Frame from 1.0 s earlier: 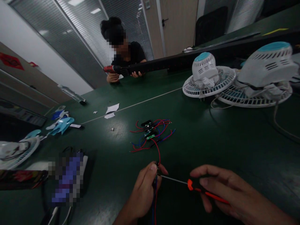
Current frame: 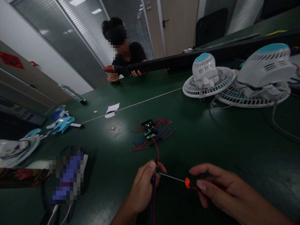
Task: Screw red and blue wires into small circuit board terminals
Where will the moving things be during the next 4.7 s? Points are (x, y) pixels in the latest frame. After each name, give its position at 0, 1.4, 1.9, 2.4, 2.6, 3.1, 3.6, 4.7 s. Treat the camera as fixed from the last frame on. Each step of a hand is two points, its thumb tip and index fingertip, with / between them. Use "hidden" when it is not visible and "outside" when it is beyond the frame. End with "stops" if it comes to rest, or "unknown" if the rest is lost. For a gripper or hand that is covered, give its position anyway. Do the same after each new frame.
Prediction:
right hand: (197, 181)/(191, 180) (200, 183)/(191, 175) (199, 183)/(192, 175) (199, 185)/(192, 174) (200, 187)/(191, 175) (197, 187)/(190, 174) (197, 184)/(189, 169) (208, 163)/(194, 173)

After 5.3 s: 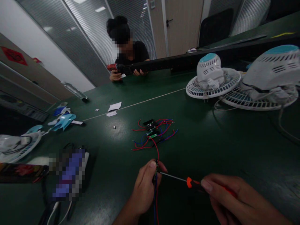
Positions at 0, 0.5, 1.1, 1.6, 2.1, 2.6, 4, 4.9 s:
right hand: (201, 182)/(213, 210) (199, 184)/(201, 203) (201, 189)/(196, 191) (208, 175)/(196, 176) (205, 181)/(198, 174) (204, 180)/(200, 170) (207, 179)/(200, 169) (207, 180)/(200, 168)

